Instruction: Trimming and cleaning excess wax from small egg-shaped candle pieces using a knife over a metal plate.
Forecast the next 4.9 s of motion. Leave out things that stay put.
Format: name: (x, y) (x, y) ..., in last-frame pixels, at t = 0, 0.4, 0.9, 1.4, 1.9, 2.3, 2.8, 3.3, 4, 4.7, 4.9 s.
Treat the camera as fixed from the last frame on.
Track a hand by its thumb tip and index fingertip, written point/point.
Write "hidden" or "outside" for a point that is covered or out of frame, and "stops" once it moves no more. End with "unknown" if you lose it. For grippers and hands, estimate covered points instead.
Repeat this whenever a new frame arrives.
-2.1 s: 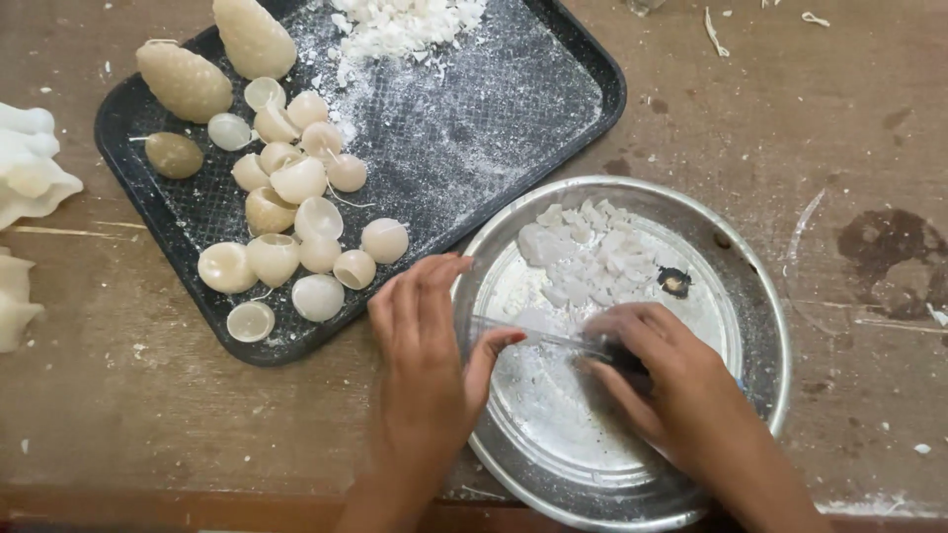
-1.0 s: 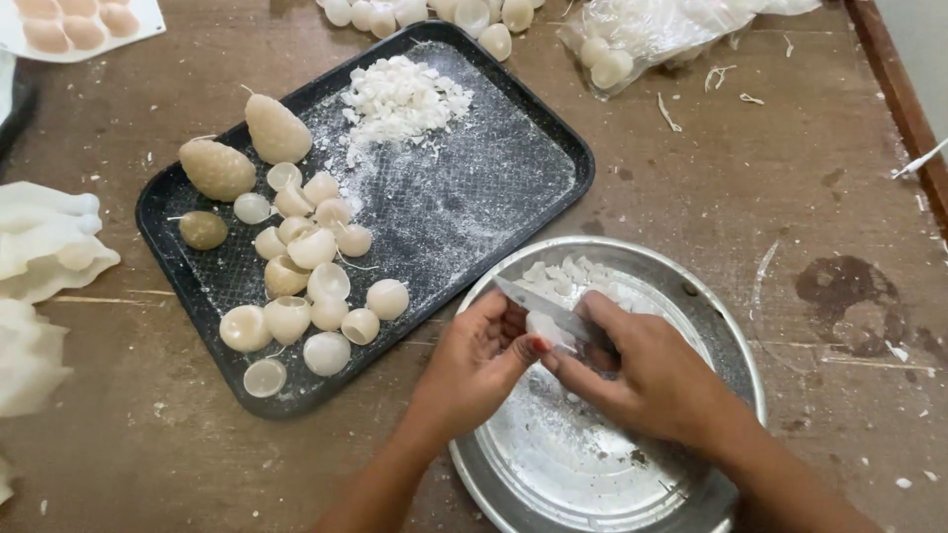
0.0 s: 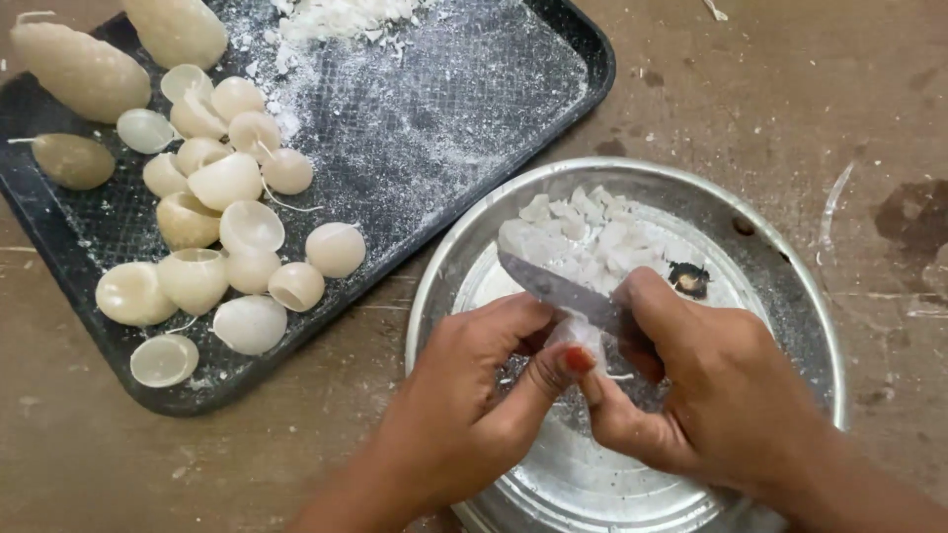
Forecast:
small knife with dark handle: (592, 305) (581, 307) (580, 307) (577, 301) (615, 272) (607, 294) (594, 300) (588, 302) (618, 290) (604, 290) (590, 300)
small translucent white wax shell: (575, 339) (564, 331) (554, 324) (561, 314) (530, 285) (576, 332) (577, 333) (574, 329) (538, 282) (544, 300) (559, 322)
left hand: (589, 353)/(586, 343) (564, 337)/(563, 358) (552, 328)/(550, 345) (567, 325)/(578, 326) (529, 299)/(558, 257) (572, 340)/(579, 321) (563, 327)/(575, 351) (558, 325)/(575, 327) (536, 287)/(546, 251) (530, 288)/(556, 264) (542, 297)/(577, 294)
right hand: (585, 380)/(633, 330) (563, 372)/(607, 332) (572, 366)/(615, 347) (584, 341)/(553, 361) (640, 301)/(656, 322) (575, 385)/(655, 355) (568, 376)/(614, 311) (578, 371)/(608, 340) (615, 357)/(650, 367) (571, 357)/(635, 333) (559, 383)/(618, 342)

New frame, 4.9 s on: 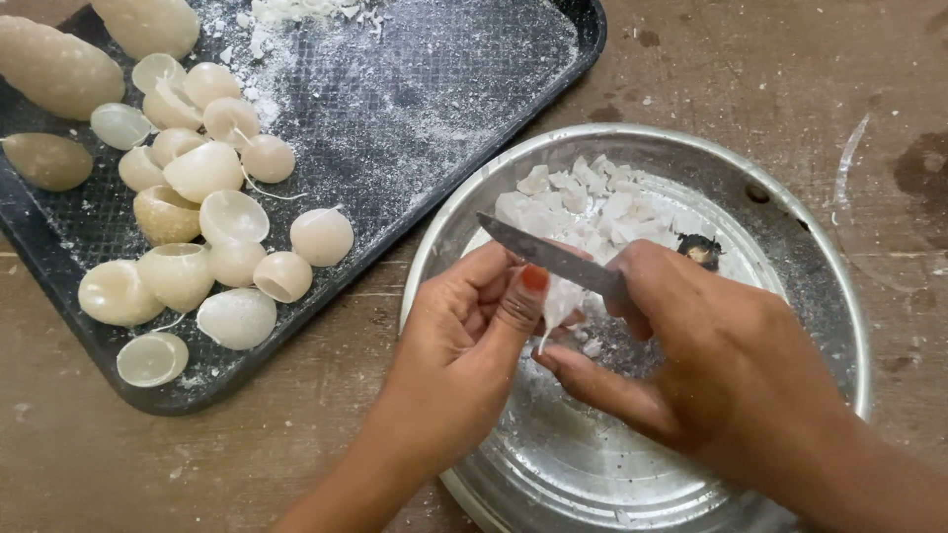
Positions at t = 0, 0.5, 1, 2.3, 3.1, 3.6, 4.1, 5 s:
small knife with dark handle: (592, 275) (607, 266) (602, 272) (596, 265) (628, 229) (602, 268) (606, 273) (597, 272)
small translucent white wax shell: (558, 298) (586, 296) (589, 307) (604, 293) (534, 255) (591, 299) (594, 305) (588, 296)
left hand: (539, 270)/(577, 269) (585, 317)/(581, 281) (598, 331)/(603, 318) (594, 305)/(610, 310) (520, 249)/(553, 213) (586, 324)/(588, 294) (599, 334)/(587, 292) (612, 318)/(600, 290)
right hand: (562, 365)/(624, 319) (572, 359)/(645, 302) (561, 370)/(635, 296) (565, 328)/(621, 336) (634, 256)/(664, 264) (567, 357)/(638, 296) (557, 359)/(642, 312) (567, 352)/(611, 267)

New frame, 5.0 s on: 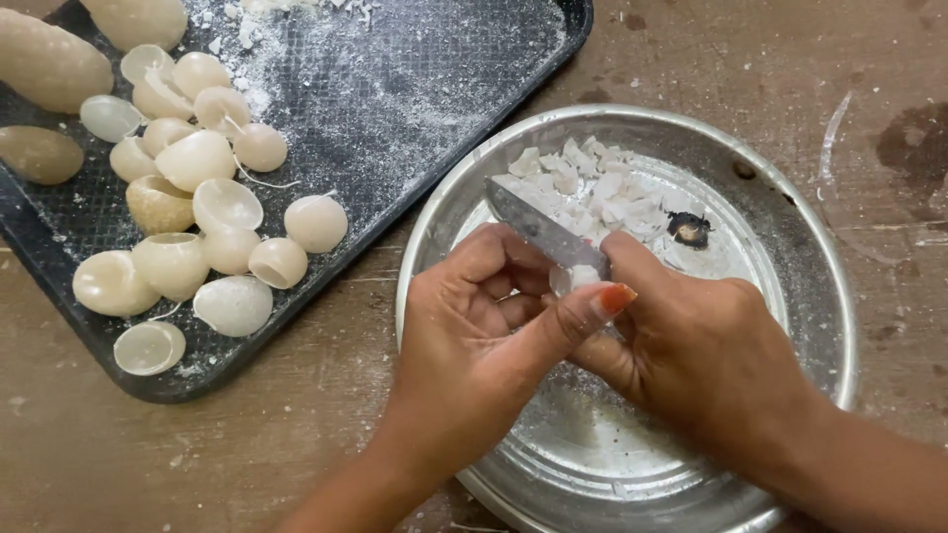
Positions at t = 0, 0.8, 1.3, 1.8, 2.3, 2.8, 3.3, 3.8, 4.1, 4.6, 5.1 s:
small knife with dark handle: (587, 259) (599, 241) (623, 221) (598, 249) (598, 244) (586, 252) (596, 260) (597, 258) (592, 248) (582, 250) (581, 270)
small translucent white wax shell: (575, 281) (530, 256) (525, 252) (569, 279) (582, 279) (577, 286) (579, 287) (587, 289) (586, 279) (568, 266) (585, 277)
left hand: (598, 302)/(587, 275) (550, 284)/(538, 234) (506, 234)/(538, 206) (561, 297)/(565, 260) (580, 311)/(582, 261) (571, 315)/(576, 272) (581, 320)/(563, 196) (590, 324)/(567, 205) (595, 310)/(570, 197) (583, 286)/(546, 192) (587, 298)/(556, 202)
right hand: (558, 339)/(601, 254) (557, 325)/(621, 301) (572, 304)/(635, 230) (554, 334)/(624, 272) (562, 336)/(625, 240) (553, 349)/(613, 249) (554, 351)/(621, 242) (560, 346)/(617, 244) (563, 333)/(612, 243) (575, 306)/(606, 241) (569, 314)/(592, 310)

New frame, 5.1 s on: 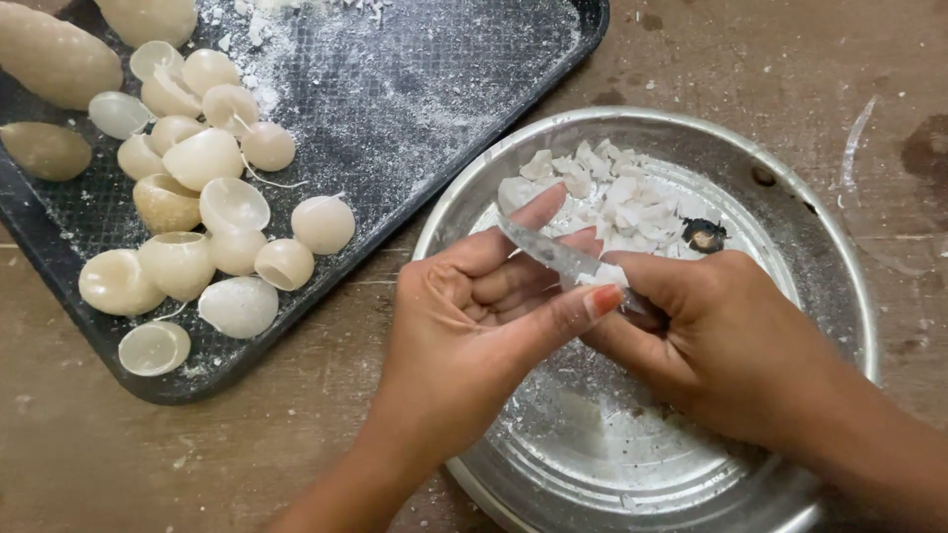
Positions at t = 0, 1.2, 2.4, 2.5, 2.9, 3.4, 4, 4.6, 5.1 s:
small knife with dark handle: (587, 271) (619, 266) (608, 249) (608, 250) (624, 225) (611, 239) (606, 247) (582, 270) (579, 263)
small translucent white wax shell: (592, 277) (540, 258) (596, 283) (596, 284) (567, 266) (587, 274) (592, 282) (569, 295) (565, 286)
left hand: (595, 297)/(563, 202) (560, 273)/(555, 228) (593, 313)/(574, 252) (594, 317)/(581, 263) (545, 254)/(573, 221) (563, 273)/(578, 249) (592, 309)/(591, 253) (543, 324)/(577, 271) (550, 308)/(562, 247)
right hand: (574, 315)/(597, 312) (604, 301)/(606, 266) (564, 337)/(629, 250) (566, 345)/(630, 259) (565, 331)/(649, 280) (574, 328)/(646, 301) (579, 331)/(638, 260) (546, 336)/(609, 293) (555, 320)/(606, 272)

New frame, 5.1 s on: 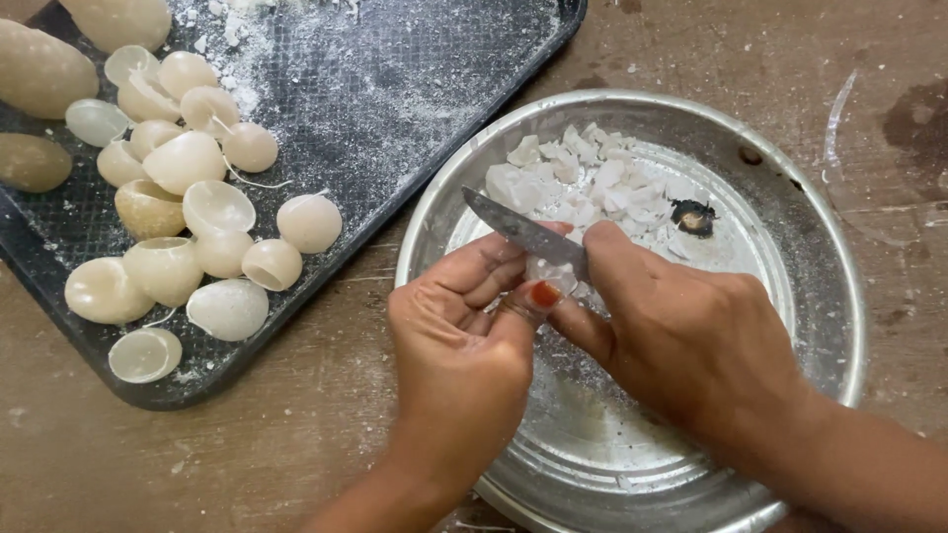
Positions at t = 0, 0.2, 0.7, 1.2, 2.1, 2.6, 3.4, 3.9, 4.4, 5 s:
small knife with dark handle: (566, 253) (572, 251) (580, 242) (586, 244) (587, 255) (585, 246) (584, 230) (585, 246) (580, 250) (580, 254)
small translucent white wax shell: (551, 277) (555, 271) (567, 265) (579, 277) (583, 289) (565, 264) (572, 257) (563, 258) (561, 271) (543, 261)
left hand: (537, 300)/(547, 238) (529, 305)/(543, 233) (566, 275)/(556, 228) (557, 288)/(562, 261) (561, 291)/(569, 282) (550, 274)/(552, 267) (554, 267)/(562, 269) (550, 266)/(545, 262) (556, 279)/(561, 244) (557, 275)/(541, 228)
right hand: (544, 312)/(594, 261) (548, 305)/(588, 255) (549, 300)/(584, 299) (592, 313)/(620, 280) (576, 325)/(622, 274) (580, 298)/(614, 278) (569, 293)/(617, 265) (566, 279)/(621, 303) (578, 291)/(610, 298) (575, 278)/(610, 334)

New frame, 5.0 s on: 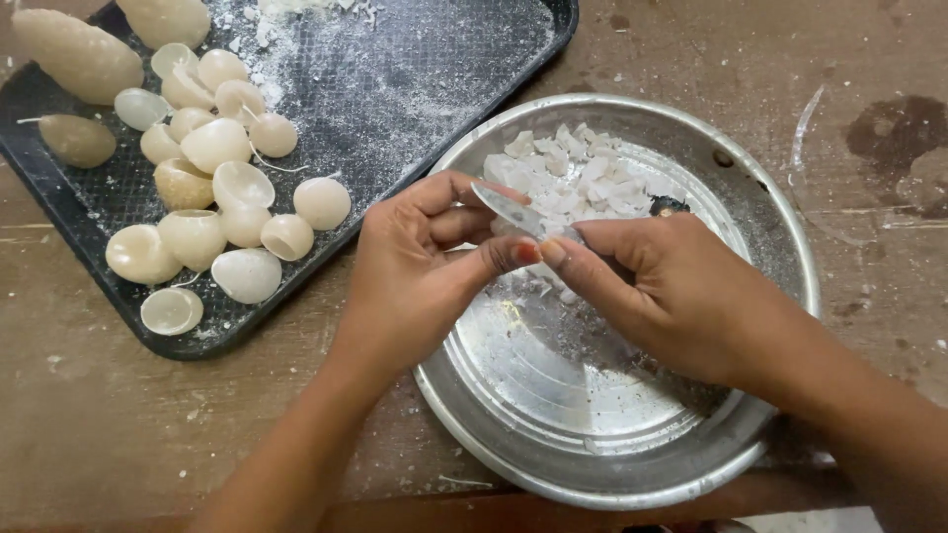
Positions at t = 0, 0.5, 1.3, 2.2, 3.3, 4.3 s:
small knife with dark handle: (554, 231) (571, 196) (569, 205) (578, 204) (559, 232) (705, 125)
small translucent white wax shell: (518, 234) (483, 203) (507, 222) (524, 234) hidden hidden
left hand: (529, 246)/(518, 205) (473, 214)/(499, 177) (495, 223)/(520, 200) (507, 228)/(546, 212) (497, 199)/(512, 196) (504, 225)/(500, 192)
right hand: (547, 252)/(580, 307) (585, 211)/(603, 249) (540, 269)/(574, 181) (560, 258)/(563, 236) (561, 283)/(585, 285) (704, 191)/(735, 189)

